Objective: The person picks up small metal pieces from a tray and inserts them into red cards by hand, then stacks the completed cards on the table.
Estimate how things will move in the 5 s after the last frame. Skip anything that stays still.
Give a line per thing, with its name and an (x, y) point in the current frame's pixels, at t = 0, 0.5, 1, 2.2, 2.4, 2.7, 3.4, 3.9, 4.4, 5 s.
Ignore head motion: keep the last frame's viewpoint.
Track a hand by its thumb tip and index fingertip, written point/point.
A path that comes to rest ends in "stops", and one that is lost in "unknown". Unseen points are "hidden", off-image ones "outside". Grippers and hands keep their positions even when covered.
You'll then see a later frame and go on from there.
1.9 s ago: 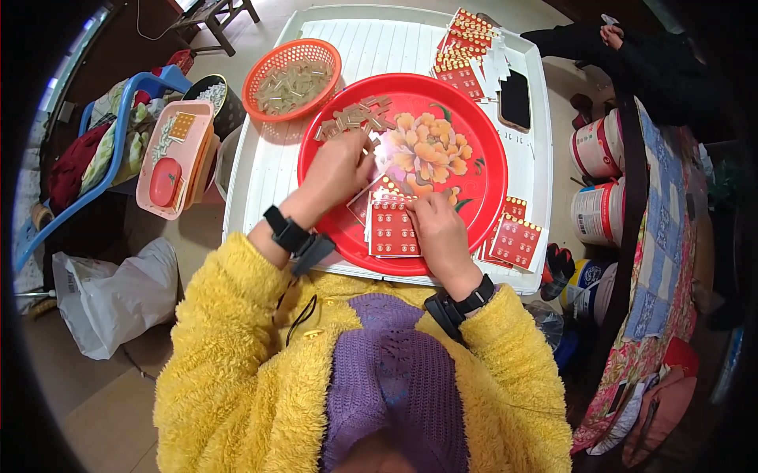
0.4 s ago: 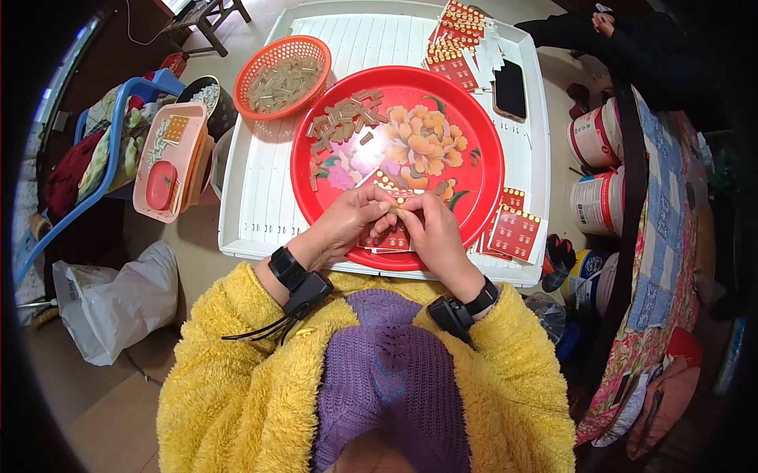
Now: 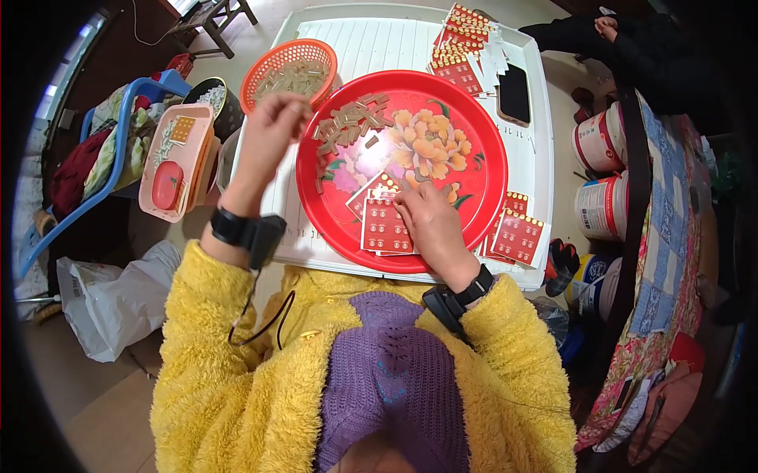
small flat brownish piece: (371, 142) (380, 175) (390, 210) (389, 211) (389, 213) (389, 213) hidden hidden hidden hidden
small flat brownish piece: hidden hidden hidden hidden hidden hidden hidden hidden (378, 227) (387, 211)
left hand: (299, 106)/(305, 104) (372, 144)/(368, 137) (384, 217)/(384, 214) (383, 215)/(385, 211) (384, 214)/(386, 211) (382, 215)/(384, 212) (319, 181)/(321, 176) (324, 184)/(322, 183) (372, 219)/(379, 223) (373, 205)/(382, 206)
right hand: (402, 208)/(407, 201) (405, 212)/(400, 202) (400, 208)/(403, 201) (397, 209)/(401, 206) (396, 211)/(401, 208) (397, 207)/(402, 202) (393, 206)/(398, 201) (391, 203)/(396, 196) (393, 206)/(398, 201) (391, 211)/(391, 211)

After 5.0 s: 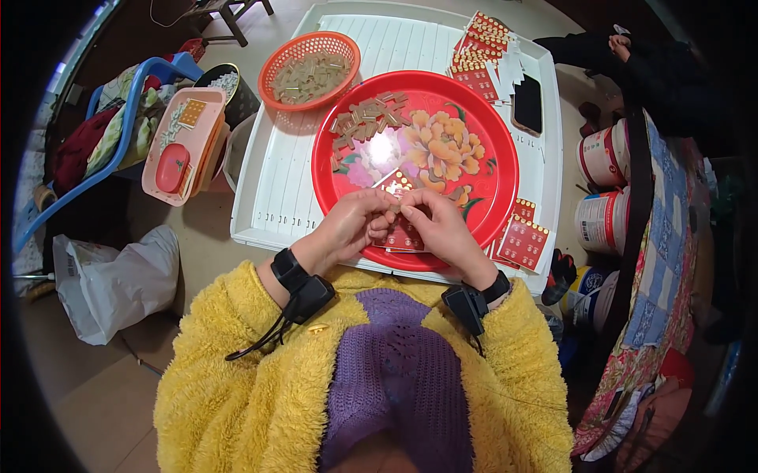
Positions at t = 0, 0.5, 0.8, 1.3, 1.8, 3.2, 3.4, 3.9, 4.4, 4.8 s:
left hand: (384, 201)/(394, 203) (362, 162)/(371, 165) (309, 97)/(316, 90) (343, 168)/(342, 160) (389, 212)/(385, 205) (334, 152)/(341, 145) (335, 154)/(338, 148) (388, 208)/(391, 199) (391, 214)/(394, 205) (391, 215)/(393, 207)
right hand: (402, 208)/(402, 208) (399, 203)/(403, 197) (395, 200)/(403, 197) (406, 205)/(413, 197) (402, 204)/(408, 199) (402, 200)/(407, 198) (399, 201)/(406, 200) (408, 203)/(412, 204) (401, 208)/(406, 209) (401, 211)/(405, 209)

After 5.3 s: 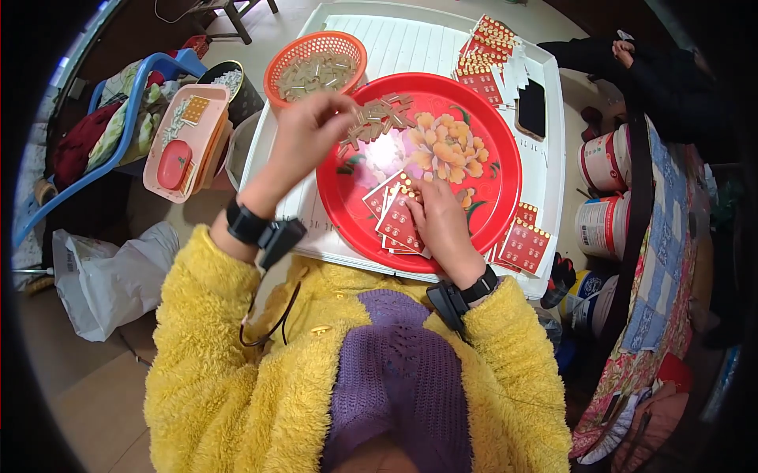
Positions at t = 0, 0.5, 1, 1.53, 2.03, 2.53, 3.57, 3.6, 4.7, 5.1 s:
red sticker card: (523, 246) (468, 221) (422, 204) (424, 208) (422, 207) (410, 225) (411, 224) (410, 223) (413, 230) (413, 230)
red sticker card: (400, 221) (412, 223) (418, 234) (418, 234) (418, 234) hidden hidden hidden hidden hidden
left hand: (352, 120)/(351, 112) (398, 211)/(402, 190) (399, 214)/(398, 201) (403, 212)/(407, 204) (402, 213)/(400, 210) (394, 204)/(393, 206) (386, 138)/(390, 131) (385, 137)/(390, 130) (410, 205)/(420, 205) (411, 205)/(420, 207)
right hand: (411, 199)/(416, 188) (487, 196)/(483, 190) (460, 215)/(459, 199) (434, 217)/(432, 205) (434, 219)/(432, 211) (435, 212)/(432, 205) (434, 210)/(439, 205) (434, 209)/(438, 205) (431, 219)/(427, 220) (427, 220)/(425, 221)

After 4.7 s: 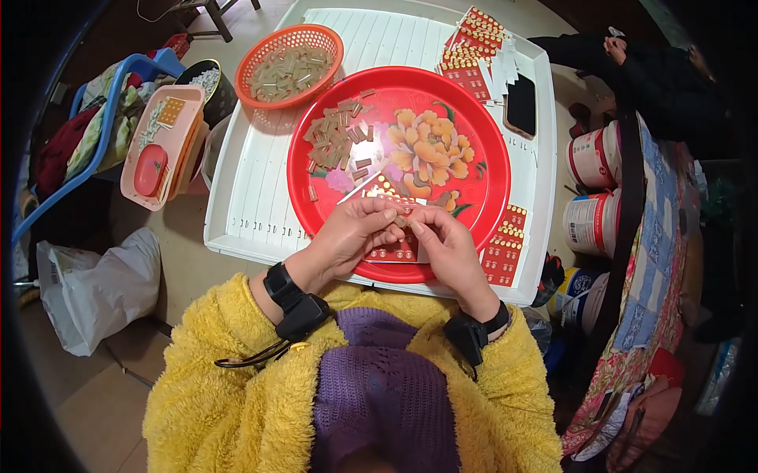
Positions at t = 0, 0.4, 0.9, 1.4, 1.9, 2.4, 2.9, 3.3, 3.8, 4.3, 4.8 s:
left hand: (389, 209)/(400, 209) (390, 209)/(400, 210) (392, 215)/(403, 216) (309, 104)/(318, 101) (358, 173)/(350, 169) (384, 214)/(375, 213) (395, 227)/(400, 215) (396, 230)/(403, 204) (372, 194)/(378, 173) (343, 160)/(341, 151) (388, 213)/(392, 220)
right hand: (412, 224)/(408, 224) (407, 225)/(406, 226) (414, 218)/(416, 214) (411, 213)/(415, 203) (413, 220)/(413, 212) (412, 216)/(414, 205) (412, 216)/(419, 213) (406, 228)/(412, 225) (403, 215)/(409, 211) (403, 209)/(412, 205) (410, 216)/(415, 211)

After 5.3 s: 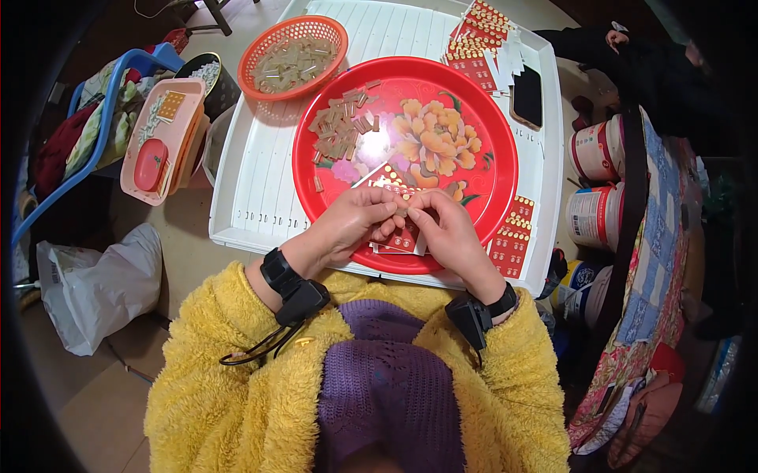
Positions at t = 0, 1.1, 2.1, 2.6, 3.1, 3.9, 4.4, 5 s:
red sticker card: (397, 236) (397, 236) (388, 225) (389, 223) (390, 230) (390, 232) (390, 232) (389, 225)
left hand: (394, 204)/(405, 209) (396, 207)/(404, 213) (314, 180)/(320, 176) (338, 193)/(338, 189) (386, 209)/(386, 206) (385, 208)/(387, 203) (384, 210)/(386, 204) (305, 86)/(308, 66)
right hand: (411, 210)/(411, 209) (407, 211)/(408, 213) (404, 199)/(409, 189) (404, 202)/(409, 189) (404, 200)/(409, 195) (403, 199)/(410, 193) (397, 204)/(403, 200) (393, 197)/(398, 187)

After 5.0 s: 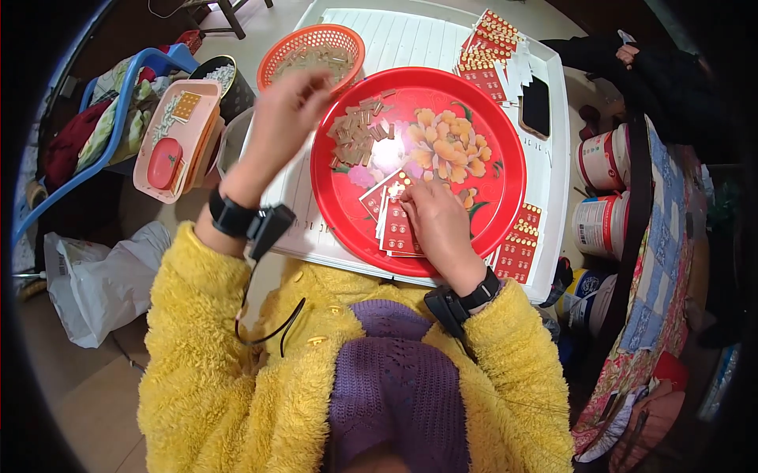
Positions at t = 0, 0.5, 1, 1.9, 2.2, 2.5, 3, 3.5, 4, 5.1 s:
left hand: (325, 93)/(328, 74) (375, 162)/(364, 158) (400, 216)/(398, 210) (395, 215)/(398, 210) (357, 155)/(360, 144) (330, 115)/(326, 109) (358, 162)/(352, 157) (392, 210)/(387, 205) (392, 205)/(390, 196) (397, 207)/(391, 202)

